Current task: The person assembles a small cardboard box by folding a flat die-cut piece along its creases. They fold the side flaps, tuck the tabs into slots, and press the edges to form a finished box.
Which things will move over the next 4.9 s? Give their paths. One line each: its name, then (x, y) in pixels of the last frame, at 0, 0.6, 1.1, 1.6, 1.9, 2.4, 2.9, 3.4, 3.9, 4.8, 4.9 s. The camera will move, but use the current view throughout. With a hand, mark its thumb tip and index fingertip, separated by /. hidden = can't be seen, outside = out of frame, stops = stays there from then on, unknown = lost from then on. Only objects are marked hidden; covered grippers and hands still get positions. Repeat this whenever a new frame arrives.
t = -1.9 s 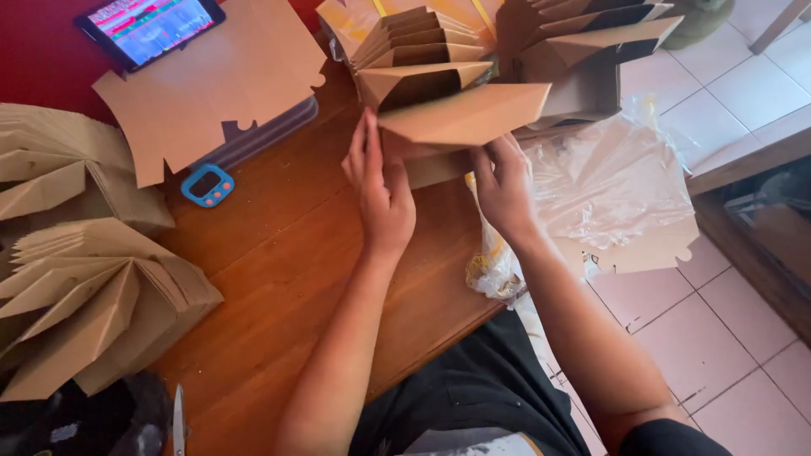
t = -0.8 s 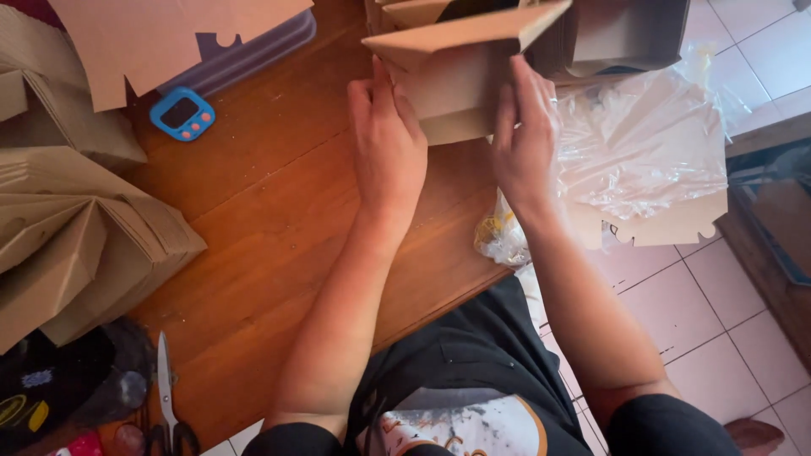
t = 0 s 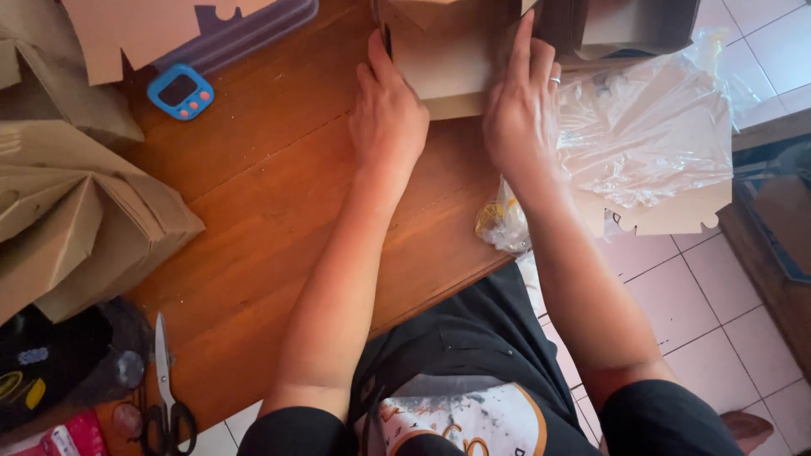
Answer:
flat die-cut cardboard box blank: (644, 165) (644, 165) (644, 165) (651, 183) (641, 183) (646, 183) (673, 228) (694, 249) (587, 300) (351, 263) (345, 264)
left hand: (395, 89)/(373, 34) (480, 160)/(487, 124) (556, 240)/(554, 215) (559, 251)/(564, 226) (554, 236)/(556, 218) (558, 244)/(550, 207) (542, 238)/(542, 206) (541, 246)/(551, 223) (442, 217)/(455, 191) (304, 349)/(308, 330) (299, 345)/(302, 333)
right hand: (508, 84)/(533, 17) (544, 149)/(564, 102) (591, 231)/(589, 222) (604, 238)/(612, 241) (608, 241)/(605, 237) (594, 229)/(592, 228) (628, 276)/(633, 273) (666, 301)/(655, 304) (564, 329)/(591, 320) (352, 344)/(358, 335) (346, 342)/(356, 329)

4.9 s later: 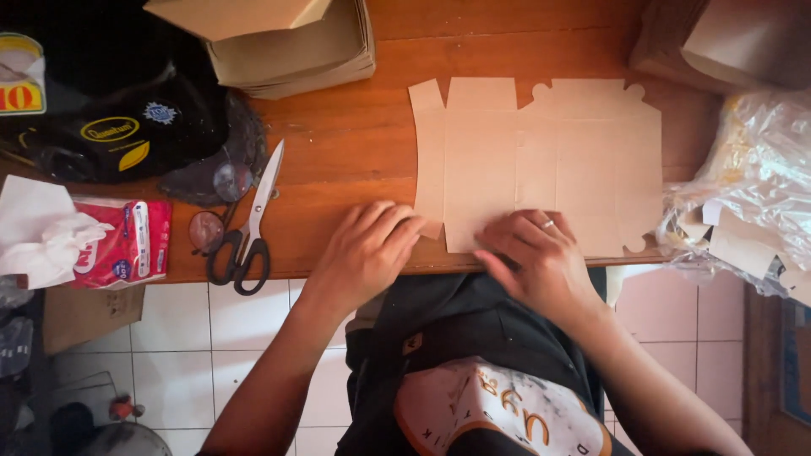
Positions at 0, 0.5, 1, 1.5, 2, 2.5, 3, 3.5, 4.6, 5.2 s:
flat die-cut cardboard box blank: (536, 165) (525, 165) (525, 162) (527, 164) (524, 168) (520, 165) (526, 169) (527, 173) (523, 186) (520, 185)
left hand: (417, 235)/(423, 225) (418, 213)/(397, 182) (425, 170)/(390, 103) (435, 145)/(431, 131) (450, 147)/(437, 114) (445, 152)/(434, 115) (445, 158)/(439, 105) (460, 177)/(463, 125) (440, 246)/(453, 248) (456, 247)/(469, 227)
right hand: (473, 251)/(484, 244) (430, 217)/(440, 186) (435, 214)/(438, 168) (431, 211)/(444, 174) (490, 125)/(499, 88) (478, 115)/(487, 74) (478, 133)/(482, 139) (465, 160)/(462, 119) (496, 256)/(491, 241) (490, 230)/(506, 178)

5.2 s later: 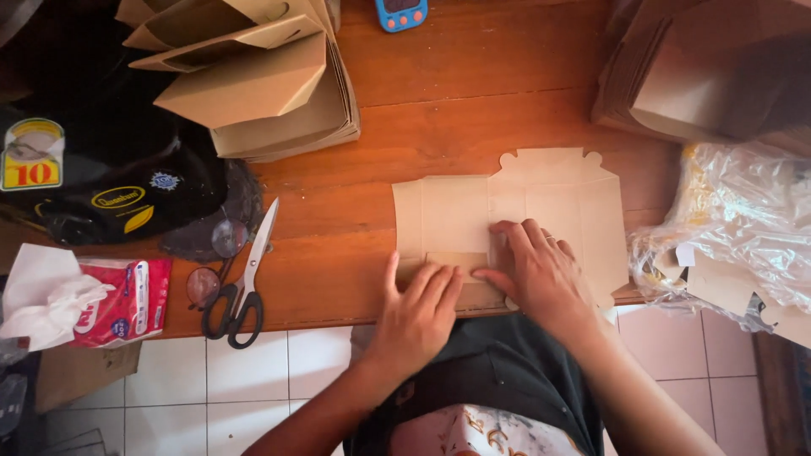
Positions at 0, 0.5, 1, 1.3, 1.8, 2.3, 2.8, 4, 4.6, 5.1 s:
flat die-cut cardboard box blank: (509, 236) (506, 233) (498, 232) (496, 231) (493, 229) (488, 234) (489, 235) (477, 231) stops
left hand: (449, 296)/(461, 277) (475, 311)/(472, 276) (472, 290)/(488, 253) (472, 286)/(492, 268) (474, 280)/(483, 272) (470, 275)/(481, 263) (487, 295)/(488, 276) (479, 275)/(497, 277) (489, 278)/(496, 277) (490, 278)/(497, 275)
right hand: (482, 277)/(496, 228) (476, 277)/(495, 231) (501, 301)/(498, 242) (504, 328)/(504, 272) (499, 303)/(498, 277) (491, 278)/(509, 230) (510, 248)/(520, 219) (474, 194)/(479, 160) (478, 195)/(484, 161) (482, 194)/(479, 184)

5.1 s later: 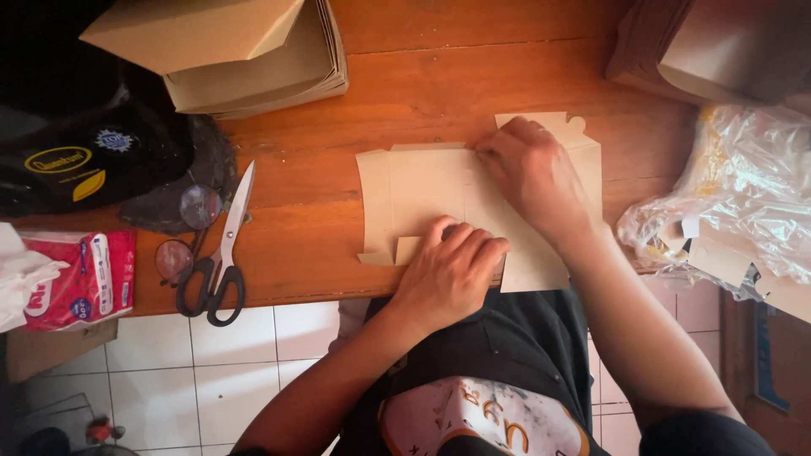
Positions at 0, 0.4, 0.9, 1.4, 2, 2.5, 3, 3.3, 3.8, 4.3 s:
flat die-cut cardboard box blank: (480, 205) (482, 206) (482, 199) (481, 188) (463, 215) stops
left hand: (493, 254)/(500, 251) (498, 252)/(501, 235) (511, 247)/(508, 166) (516, 199)/(506, 146) (493, 217)/(479, 164) (506, 212)/(515, 165) (510, 216)/(527, 182) (509, 215)/(527, 184) (512, 213)/(527, 184) (495, 316)/(504, 283)
right hand: (484, 161)/(481, 150) (475, 179)/(476, 170) (550, 159)/(555, 117) (532, 152)/(549, 99) (516, 174)/(531, 177) (528, 217)/(519, 178) (560, 161)/(558, 135) (554, 171)/(559, 172) (551, 196)/(551, 166) (554, 269)/(569, 215)

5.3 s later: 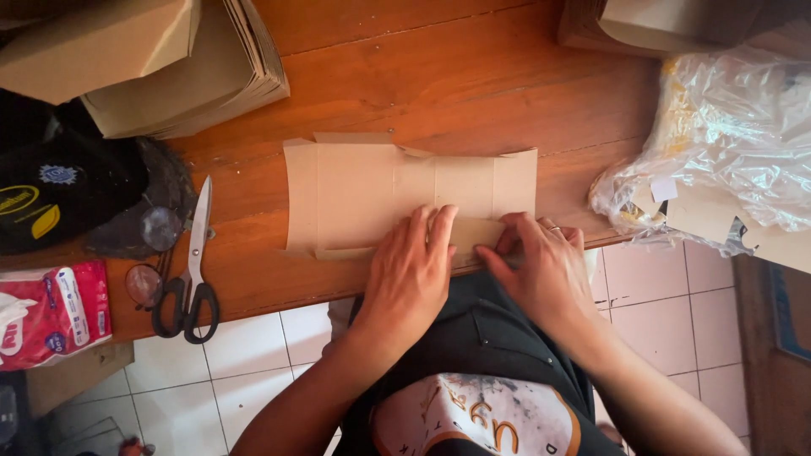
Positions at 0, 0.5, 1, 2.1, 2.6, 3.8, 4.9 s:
flat die-cut cardboard box blank: (413, 205) (414, 206) (412, 205) (414, 200) (473, 143) (432, 154) (442, 148)
left hand: (450, 243)/(451, 207) (487, 282)/(473, 253) (497, 283)/(480, 259) (466, 262)/(482, 226) (432, 271)/(457, 247) (390, 242)/(395, 238) (405, 250)/(415, 225)
right hand: (481, 256)/(502, 231) (492, 279)/(498, 256) (506, 256)/(504, 254) (520, 185)/(552, 121) (586, 144)/(583, 164) (494, 257)/(489, 216) (491, 228)/(487, 216)

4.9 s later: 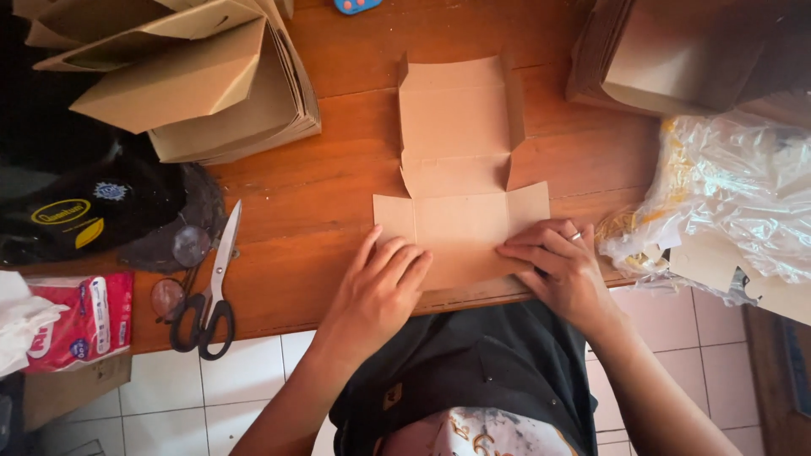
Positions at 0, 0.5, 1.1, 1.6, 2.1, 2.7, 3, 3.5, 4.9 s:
flat die-cut cardboard box blank: (460, 186) (463, 177) (461, 184) (446, 212) (457, 211) (449, 226) (456, 207) (460, 192) (472, 241)
left hand: (421, 280)/(431, 256) (461, 237)/(432, 195) (421, 244)/(404, 218) (370, 253)/(399, 220) (385, 259)/(402, 239) (391, 281)/(402, 266) (399, 265)/(387, 261) (442, 237)/(371, 178) (434, 315)/(431, 286)
right hand: (504, 263)/(500, 251) (486, 236)/(526, 183) (514, 257)/(530, 230) (509, 300)/(512, 289) (548, 241)/(514, 221) (504, 281)/(502, 251) (506, 253)/(513, 248) (483, 245)/(545, 193) (567, 291)/(519, 235)

